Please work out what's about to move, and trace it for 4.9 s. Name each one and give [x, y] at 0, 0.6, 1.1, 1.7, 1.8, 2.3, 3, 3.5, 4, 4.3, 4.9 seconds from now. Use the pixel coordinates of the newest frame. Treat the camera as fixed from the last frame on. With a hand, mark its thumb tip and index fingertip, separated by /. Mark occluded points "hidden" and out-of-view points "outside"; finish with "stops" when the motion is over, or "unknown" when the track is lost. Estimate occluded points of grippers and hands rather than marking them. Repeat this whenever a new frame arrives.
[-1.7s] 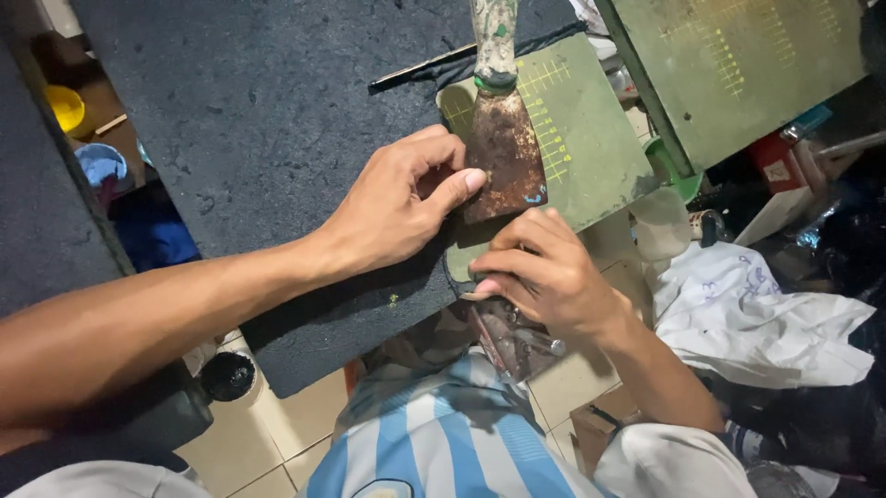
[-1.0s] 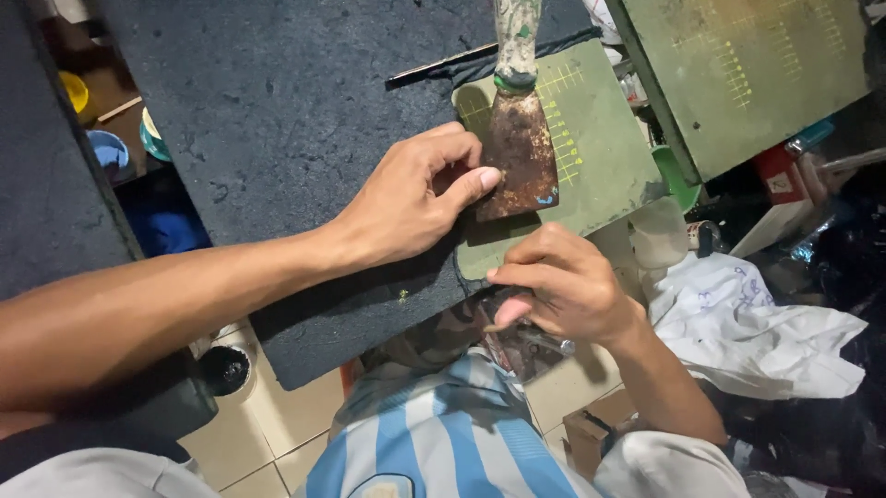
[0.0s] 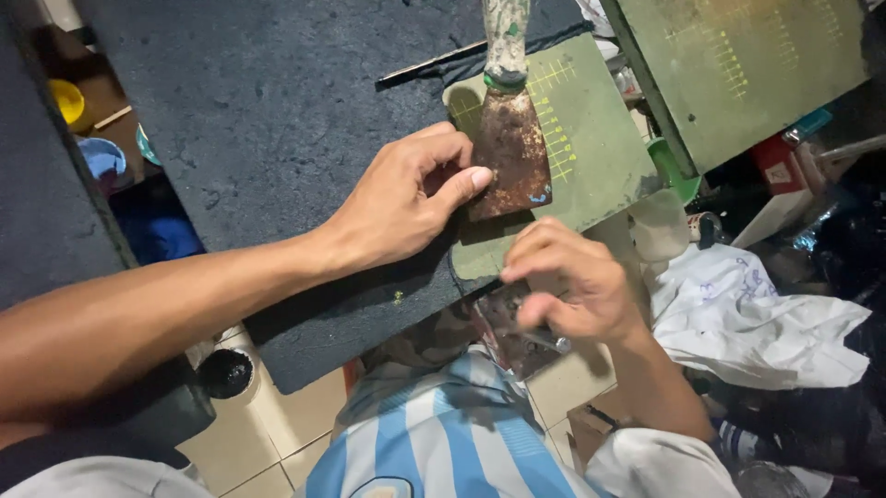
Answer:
rusty putty knife with paint-crusted green and white handle: [507, 93] [509, 94] [510, 93] [508, 93] [509, 93] [508, 96] [531, 124] [553, 175] [558, 180] [558, 182] [567, 189]
left hand: [479, 170]/[461, 191] [482, 167]/[462, 190] [483, 169]/[462, 191] [480, 167]/[462, 190] [482, 169]/[463, 192] [481, 169]/[463, 191] [495, 195]/[472, 211] [507, 234]/[482, 235] [505, 238]/[482, 232] [507, 240]/[485, 234] [516, 240]/[487, 238]
right hand: [515, 319]/[504, 280] [543, 304]/[542, 302] [515, 321]/[525, 318] [526, 307]/[537, 288] [522, 310]/[541, 286] [524, 303]/[541, 285] [563, 265]/[599, 216] [511, 261]/[577, 189] [513, 262]/[582, 195] [510, 270]/[577, 207] [518, 270]/[591, 210]

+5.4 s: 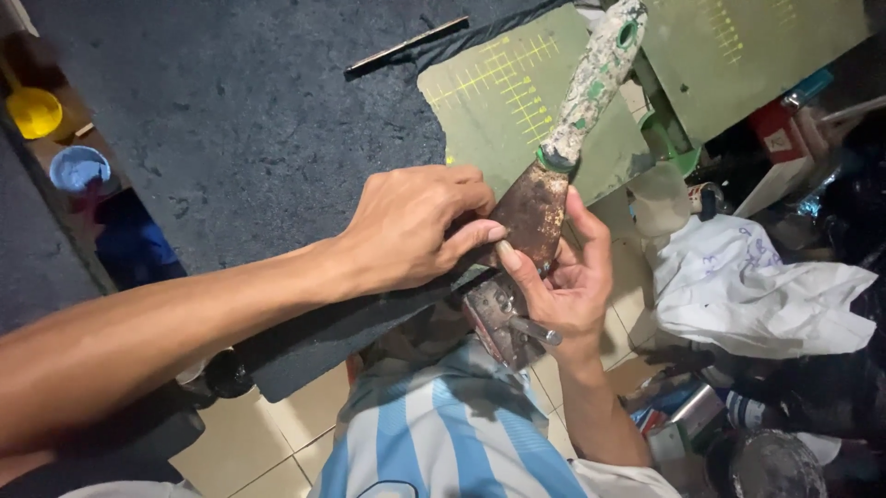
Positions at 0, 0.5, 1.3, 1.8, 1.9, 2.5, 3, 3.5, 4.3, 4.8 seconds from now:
right hand: [504, 257]/[573, 193] [507, 254]/[578, 191] [505, 263]/[568, 198] [505, 260]/[534, 225] [507, 260]/[534, 228] [504, 252]/[529, 229] [505, 254]/[527, 243] stops

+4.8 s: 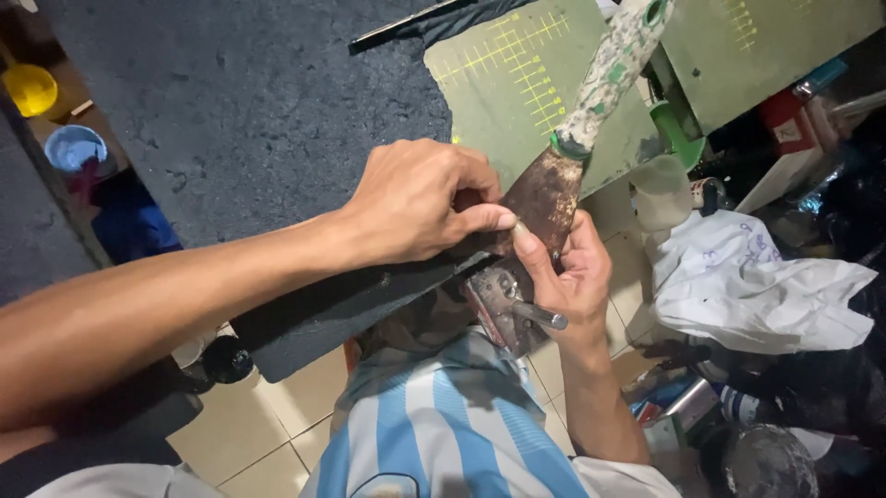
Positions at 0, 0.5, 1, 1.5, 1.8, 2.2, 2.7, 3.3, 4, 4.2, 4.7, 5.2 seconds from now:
rusty putty knife with paint-crusted green and white handle: [566, 155] [559, 154] [551, 155] [549, 154] [553, 155] [550, 152] [551, 160] [552, 157] [553, 160] [551, 152] [549, 156] [498, 48]
left hand: [507, 215]/[485, 214] [494, 212]/[473, 213] [491, 210]/[467, 215] [489, 210]/[464, 220] [488, 209]/[465, 220] [488, 206]/[461, 219] [489, 211]/[459, 225] [486, 211]/[454, 223] [488, 217]/[455, 227] [488, 208]/[459, 219] [488, 215]/[459, 228] [469, 149]/[451, 173]
right hand: [520, 232]/[534, 228] [522, 236]/[533, 227] [510, 238]/[525, 229] [508, 237]/[521, 224] [506, 239]/[518, 225] [504, 234]/[518, 226] [499, 241]/[511, 232] [498, 233]/[510, 224] [502, 242]/[511, 227] [503, 231]/[510, 220] [499, 241]/[510, 224] [478, 266]/[490, 256]

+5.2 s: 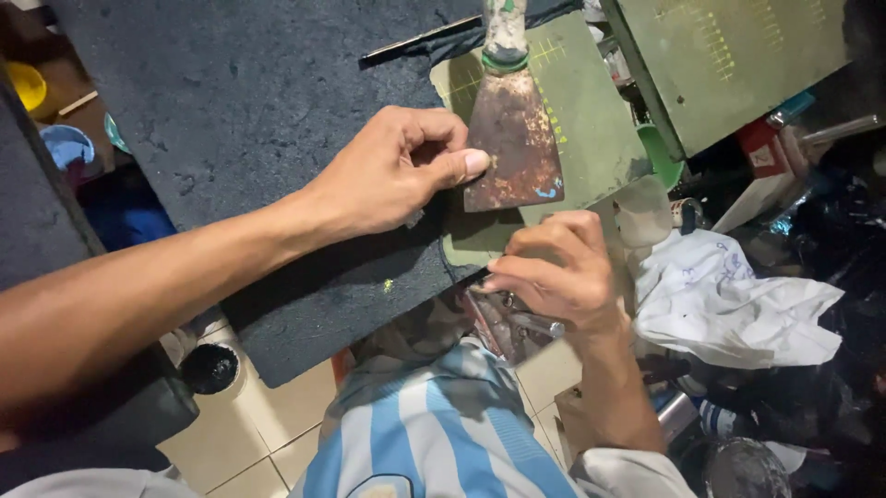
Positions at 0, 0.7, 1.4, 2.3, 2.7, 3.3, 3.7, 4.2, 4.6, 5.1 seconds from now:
rusty putty knife with paint-crusted green and white handle: [505, 72] [509, 74] [512, 76] [512, 78] [532, 124] [518, 153] [520, 157] [521, 156] [523, 147] [518, 154]
left hand: [474, 164]/[457, 187] [485, 163]/[461, 186] [483, 167]/[460, 189] [483, 168]/[459, 190] [487, 200]/[461, 212] [481, 223]/[457, 234] [482, 225]/[456, 234] [486, 229]/[441, 229] [492, 220]/[440, 223] [484, 227]/[448, 226]
right hand: [480, 276]/[492, 266] [469, 288]/[477, 271] [498, 313]/[515, 295] [511, 282]/[522, 272] [538, 249]/[588, 166] [490, 250]/[555, 176] [491, 249]/[552, 178] [495, 250]/[554, 180] [495, 247]/[559, 179] [498, 246]/[549, 185]

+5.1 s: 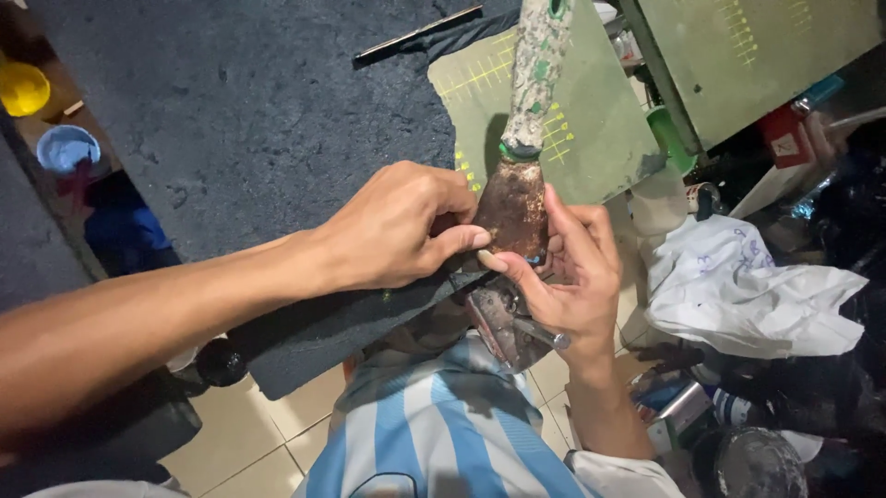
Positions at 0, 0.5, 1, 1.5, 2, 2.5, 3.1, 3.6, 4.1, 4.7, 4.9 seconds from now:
rusty putty knife with paint-crusted green and white handle: [519, 158] [520, 161] [523, 161] [523, 168] [527, 169] [527, 172] [536, 168] stops
left hand: [484, 235]/[446, 234] [484, 238]/[450, 238] [485, 235]/[441, 240] [479, 235]/[451, 248] [480, 234]/[454, 248] [482, 238]/[458, 250] stops
right hand: [499, 253]/[552, 190] [496, 256]/[552, 195] [503, 254]/[561, 197] [500, 259]/[562, 197] [499, 261]/[560, 201] [496, 264]/[556, 204] [505, 260]/[567, 205] [507, 265]/[566, 211] stops

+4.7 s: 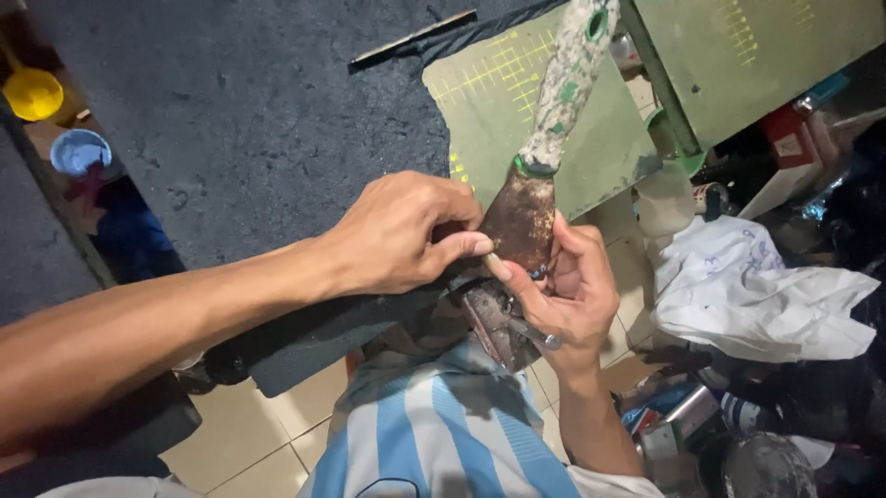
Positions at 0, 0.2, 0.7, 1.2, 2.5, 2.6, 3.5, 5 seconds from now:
rusty putty knife with paint-crusted green and white handle: [532, 174] [532, 173] [533, 173] [551, 157] [584, 223] [590, 228] [590, 231] [581, 238]
left hand: [483, 235]/[459, 247] [485, 236]/[455, 244] [483, 235]/[454, 246] [487, 214]/[459, 221] [463, 181]/[455, 154] [462, 178]/[456, 154] [457, 174]/[460, 154] [459, 171]/[462, 154]
right hand: [498, 266]/[555, 214] [501, 264]/[558, 216] [497, 264]/[555, 215] [528, 323]/[531, 245] [577, 244]/[484, 268] [573, 249]/[487, 271] [569, 251]/[490, 269] [553, 249]/[477, 265]

